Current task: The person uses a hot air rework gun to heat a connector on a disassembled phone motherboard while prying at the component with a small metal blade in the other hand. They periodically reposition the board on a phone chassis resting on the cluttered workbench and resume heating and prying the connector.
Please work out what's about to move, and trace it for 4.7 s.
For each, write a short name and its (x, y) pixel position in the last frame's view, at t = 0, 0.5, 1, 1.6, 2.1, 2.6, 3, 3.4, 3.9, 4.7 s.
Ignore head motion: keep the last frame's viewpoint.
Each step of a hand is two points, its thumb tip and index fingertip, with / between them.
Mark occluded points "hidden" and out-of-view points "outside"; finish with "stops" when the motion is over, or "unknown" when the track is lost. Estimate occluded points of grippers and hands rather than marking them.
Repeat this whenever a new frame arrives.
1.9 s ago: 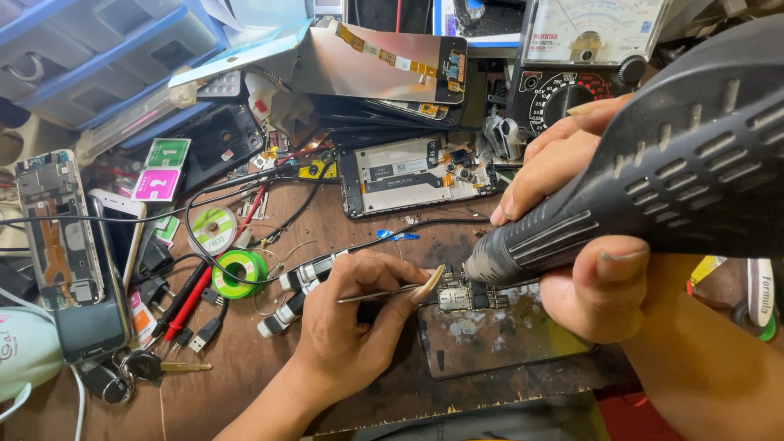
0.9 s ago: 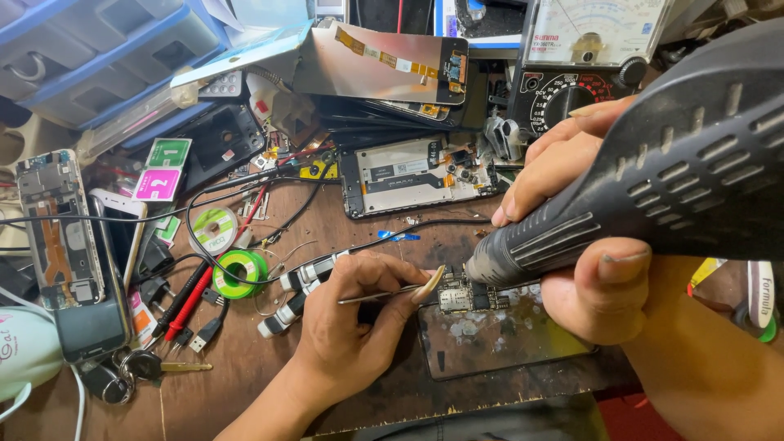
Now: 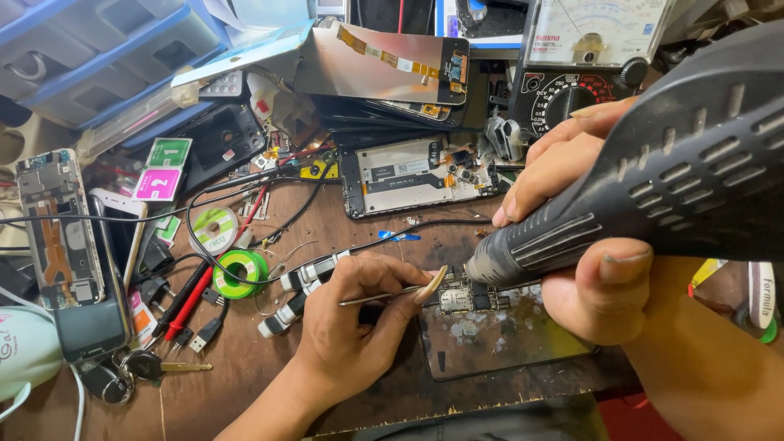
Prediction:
black hot air rework gun: (649, 189) (650, 190) (658, 189) (661, 189) (670, 179) (654, 186) (662, 183) (651, 189) (663, 180) (665, 182)
right hand: (607, 248)/(523, 223) (609, 249)/(514, 228) (613, 255)/(517, 230) (618, 258)/(540, 232) (623, 251)/(581, 194) (612, 249)/(524, 230) (616, 253)/(524, 225) (615, 257)/(508, 229) (616, 247)/(529, 220) (620, 249)/(528, 226)

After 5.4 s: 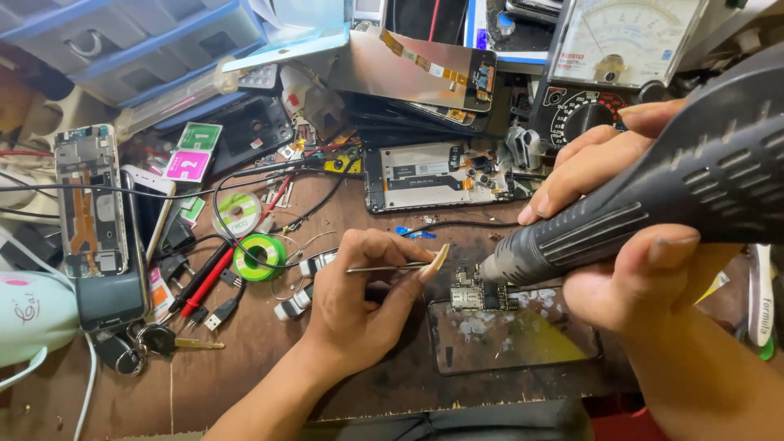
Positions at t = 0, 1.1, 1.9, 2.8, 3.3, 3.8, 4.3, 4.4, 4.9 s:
thin metal blade tool: (390, 267) (393, 277) (398, 280) (402, 285) stops
left hand: (423, 270)/(393, 268) (425, 279)/(397, 275) (428, 281)/(400, 280) (432, 286)/(408, 285) stops
right hand: (678, 232)/(634, 156) (660, 228)/(585, 187) (634, 235)/(563, 216) (644, 235)/(564, 207) (644, 234)/(559, 214) (646, 232)/(556, 219) (640, 235)/(560, 215) (642, 232)/(562, 213) (640, 232)/(573, 207)

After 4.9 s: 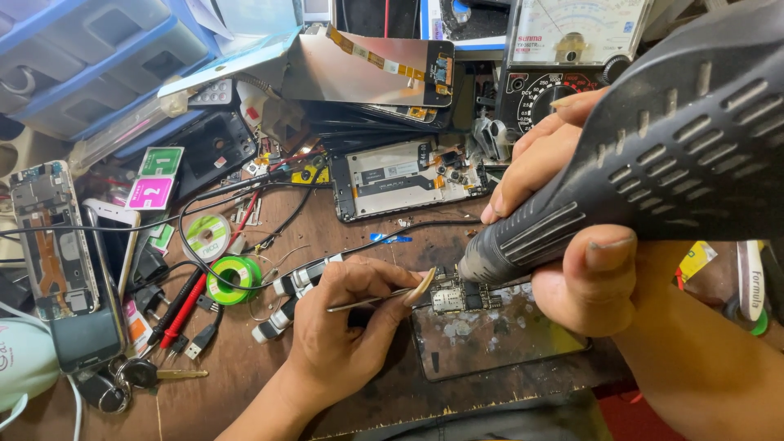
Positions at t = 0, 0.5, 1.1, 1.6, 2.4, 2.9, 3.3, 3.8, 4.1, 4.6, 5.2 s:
black hot air rework gun: (637, 169) (635, 170) (634, 171) (637, 172) (637, 172) (637, 173) (639, 173) (633, 173) (631, 173) (625, 170) (619, 167)
right hand: (589, 235)/(531, 206) (587, 237)/(520, 217) (583, 238)/(522, 212) (590, 237)/(522, 217) (590, 239)/(525, 214) (589, 238)/(537, 209) (587, 237)/(533, 211) (586, 240)/(505, 218) (592, 239)/(515, 227) (584, 245)/(526, 216) (590, 232)/(545, 188)

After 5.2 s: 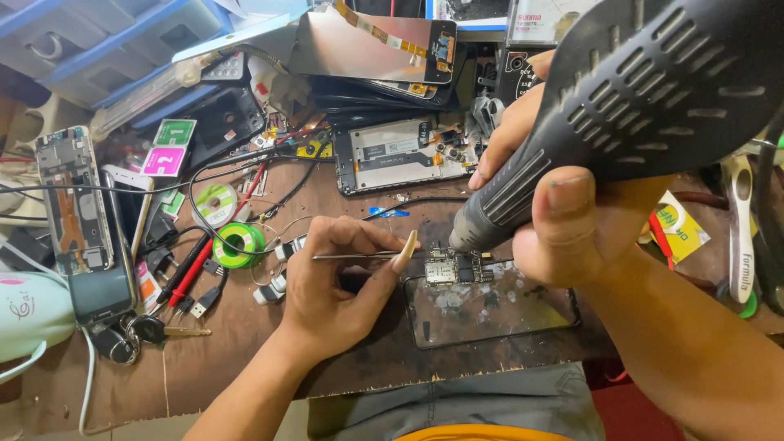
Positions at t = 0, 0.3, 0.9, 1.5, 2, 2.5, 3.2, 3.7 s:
black hot air rework gun: (590, 118) (583, 119) (582, 125) (582, 129) (582, 130) (571, 137) (557, 146) (567, 140)
left hand: (400, 260)/(363, 249) (405, 263)/(373, 250) (401, 259)/(367, 256) (402, 261)/(372, 253) stops
right hand: (558, 174)/(526, 145) (556, 177)/(533, 125) (560, 176)/(513, 172) (565, 171)/(537, 141) (563, 171)/(528, 142) (560, 168)/(534, 134) (567, 174)/(538, 131) (559, 169)/(546, 114)

